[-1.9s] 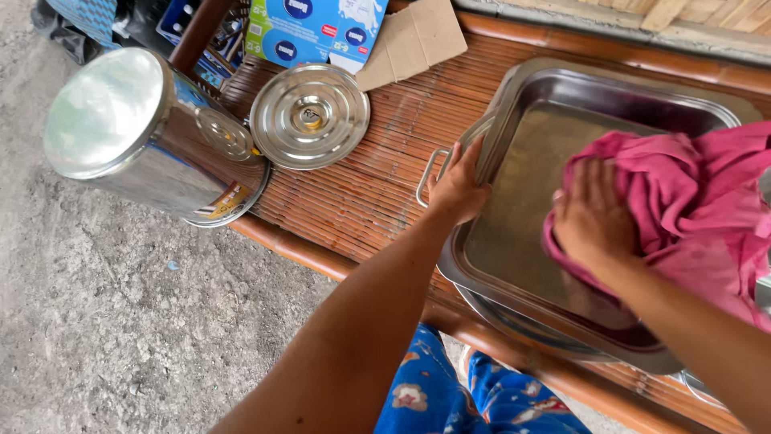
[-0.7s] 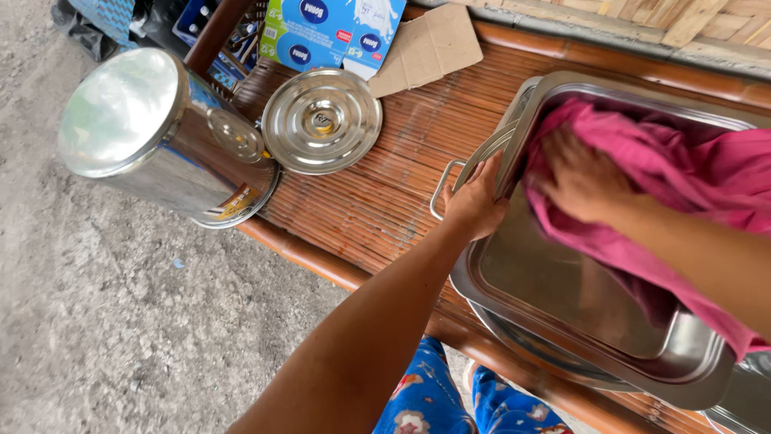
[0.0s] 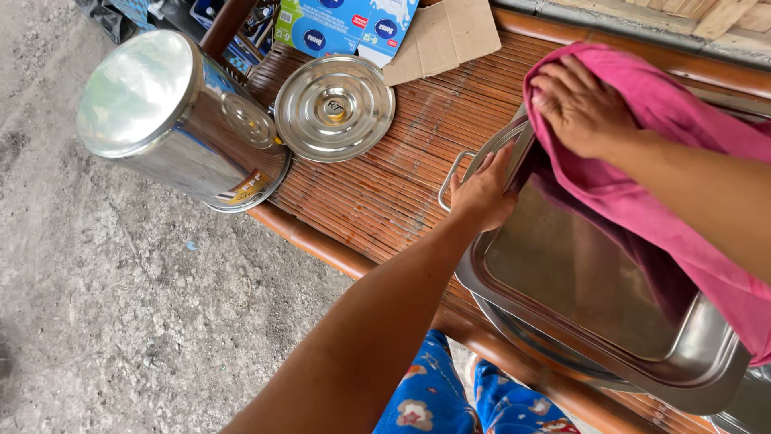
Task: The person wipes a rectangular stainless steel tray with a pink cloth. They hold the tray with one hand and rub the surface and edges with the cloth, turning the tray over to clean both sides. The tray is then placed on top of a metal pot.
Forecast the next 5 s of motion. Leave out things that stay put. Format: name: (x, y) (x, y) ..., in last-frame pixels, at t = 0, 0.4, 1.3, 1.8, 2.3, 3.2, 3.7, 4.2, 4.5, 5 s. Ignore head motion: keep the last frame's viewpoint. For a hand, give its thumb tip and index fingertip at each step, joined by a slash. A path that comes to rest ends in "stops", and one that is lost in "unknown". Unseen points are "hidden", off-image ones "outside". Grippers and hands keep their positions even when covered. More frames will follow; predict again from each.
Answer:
rectangular stainless steel tray: (620, 241) (625, 244) (628, 234) (643, 239) (635, 235) (630, 236) (631, 236) (624, 230) (628, 226) (613, 226)
pink cloth: (657, 175) (654, 175) (680, 166) (704, 195) (695, 186) (706, 235) (712, 262) (745, 289) (749, 304) (747, 295)
left hand: (512, 201)/(511, 142) (514, 206)/(510, 143) (514, 203)/(511, 145) (516, 206)/(513, 147) (516, 206)/(514, 144) (511, 209)/(511, 161) (509, 215)/(504, 166) (510, 213)/(507, 167) (515, 212)/(507, 166) (509, 218)/(499, 170)
right hand: (541, 97)/(541, 75) (528, 105)/(518, 97) (579, 87)/(577, 71) (628, 88)/(619, 71) (596, 79)/(596, 65) unknown

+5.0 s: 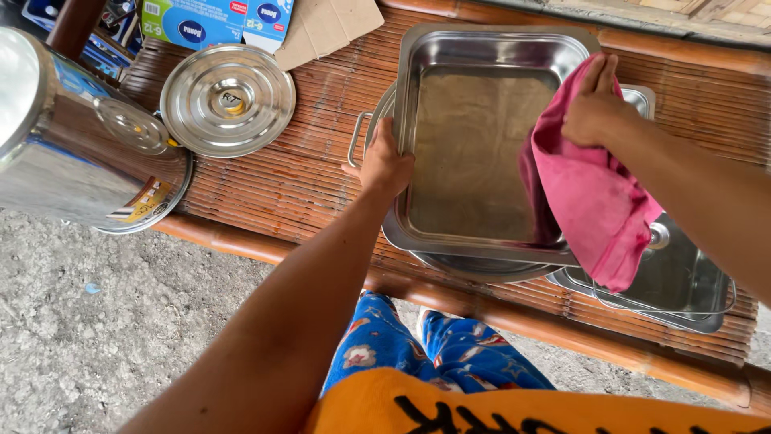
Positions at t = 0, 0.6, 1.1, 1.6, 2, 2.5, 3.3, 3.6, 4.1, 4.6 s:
rectangular stainless steel tray: (488, 147) (492, 117) (491, 118) (489, 118) (488, 117) (484, 112) (494, 106) (497, 110) (502, 105) (506, 112)
pink cloth: (593, 187) (601, 200) (586, 231) (551, 240) (521, 239) (541, 222) (531, 209) (516, 199) (511, 174) (529, 186)
left hand: (407, 158)/(390, 117) (411, 132)/(392, 93) (408, 143)/(393, 102) (403, 145)/(382, 104) (410, 134)/(389, 107) (413, 132)/(390, 105) (406, 127)/(386, 105) (415, 137)/(385, 97) (416, 138)/(390, 95) (421, 132)/(397, 97)
right hand: (571, 122)/(608, 65) (601, 137)/(597, 121) (554, 237)/(542, 221) (470, 252)/(455, 225) (432, 237)/(414, 217) (501, 202)/(499, 164) (433, 212)/(431, 211) (437, 184)/(424, 155) (445, 89)/(439, 59) (439, 167)/(448, 125)

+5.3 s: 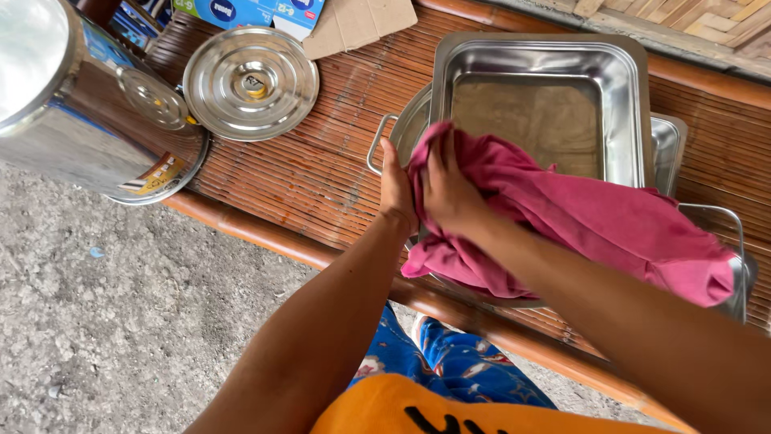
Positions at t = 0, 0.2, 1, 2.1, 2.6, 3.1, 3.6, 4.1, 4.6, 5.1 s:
rectangular stainless steel tray: (536, 145) (534, 148) (542, 159) (544, 158) (533, 156) (538, 162) (534, 153) (537, 146) (526, 142) (526, 141)
pink cloth: (560, 217) (567, 243) (544, 200) (541, 196) (576, 193) (560, 218) (562, 202) (583, 198) (663, 202) (636, 189)
left hand: (382, 139)/(441, 144) (399, 131)/(451, 138) (440, 188)/(424, 140) (448, 163)/(427, 115) (445, 156)/(425, 114) (446, 161)/(427, 119) (447, 156)/(422, 115) (458, 183)/(426, 142) (445, 180)/(430, 139) (443, 183)/(425, 136)
right hand: (426, 172)/(441, 130) (440, 252)/(434, 233) (446, 93)/(442, 57) (486, 60)/(482, 65) (598, 56)/(600, 52) (632, 170)/(645, 166) (619, 137)/(639, 120) (540, 211)/(543, 160) (662, 198)/(665, 153) (635, 249)/(650, 240)

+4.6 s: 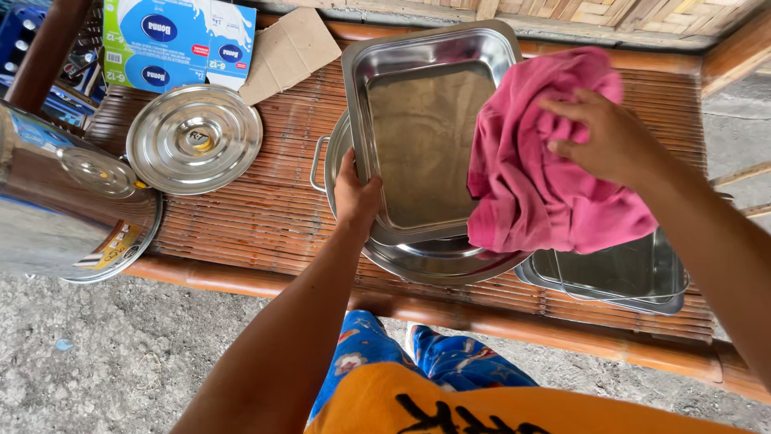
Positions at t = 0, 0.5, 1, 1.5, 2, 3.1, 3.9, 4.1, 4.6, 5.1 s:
rectangular stainless steel tray: (437, 133) (437, 131) (437, 126) (443, 123) (461, 119) (468, 116) (469, 121) (470, 121) (471, 128) (460, 129)
pink cloth: (554, 157) (535, 152) (516, 145) (500, 164) (497, 167) (489, 179) (488, 184) (486, 185) (503, 198) (481, 196)
left hand: (376, 180)/(356, 148) (375, 184)/(350, 146) (376, 177)/(352, 140) (378, 176)/(350, 137) (395, 167)/(372, 125) (362, 155)/(387, 151) (401, 165)/(374, 124) (398, 158)/(368, 122) (396, 156)/(371, 117) (394, 157)/(360, 128)
right hand: (552, 154)/(544, 116) (547, 202)/(560, 192) (495, 210)/(510, 202) (446, 236)/(456, 227) (422, 234)/(412, 213) (396, 198)/(373, 158) (414, 176)/(404, 138) (421, 207)/(414, 182) (457, 226)/(473, 234) (416, 217)/(404, 189)

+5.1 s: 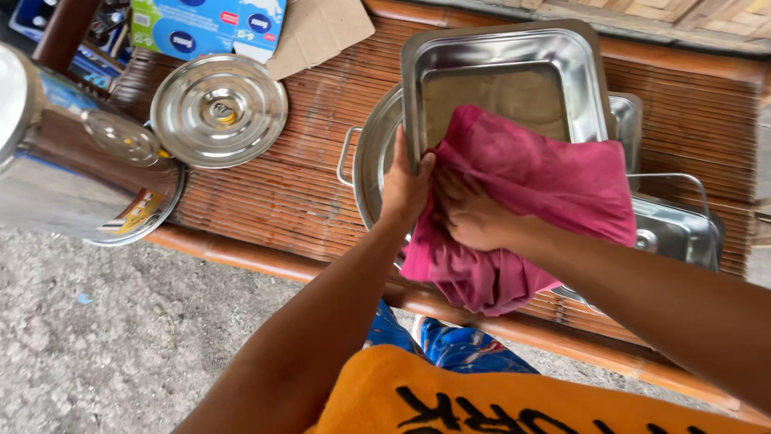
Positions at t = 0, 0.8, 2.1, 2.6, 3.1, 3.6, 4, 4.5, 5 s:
rectangular stainless steel tray: (506, 133) (509, 132) (513, 138) (513, 135) (512, 129) (518, 143) (508, 136) stops
pink cloth: (518, 205) (511, 188) (515, 176) (518, 182) (519, 172) (539, 183) (523, 181) (532, 170) (544, 184)
left hand: (431, 156)/(398, 122) (425, 133)/(394, 89) (425, 136)/(400, 88) (424, 135)/(401, 98) (423, 132)/(400, 89) (426, 132)/(404, 91) (423, 134)/(402, 89) (364, 91)/(405, 86) (411, 102)/(407, 87)
right hand: (447, 220)/(436, 188) (443, 196)/(434, 156) (437, 105)/(433, 78) (437, 61)/(427, 33) (441, 41)/(439, 30) (575, 38)/(571, 31) (437, 40)/(434, 28) (416, 144)/(401, 118) (423, 183)/(421, 143)

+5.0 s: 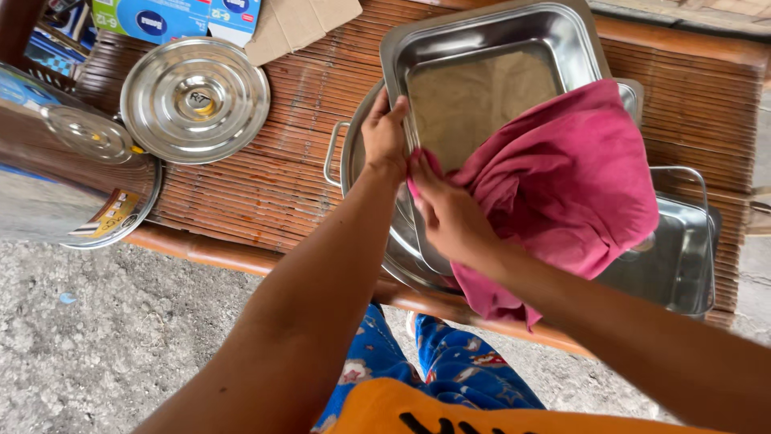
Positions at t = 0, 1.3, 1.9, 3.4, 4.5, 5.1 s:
rectangular stainless steel tray: (506, 133) (476, 113) outside outside outside outside
pink cloth: (554, 199) (565, 214) (554, 203) (522, 200) (529, 293) (532, 251)
left hand: (404, 99)/(400, 81) (415, 127)/(416, 80) (363, 45)/outside (351, 47)/outside (394, 103)/(394, 99) (261, 50)/(335, 39)
right hand: (420, 195)/(418, 151) (512, 261)/(492, 224) (592, 134)/(609, 132) (500, 135)/(493, 120) (451, 225)/(461, 206) (504, 154)/(497, 145)

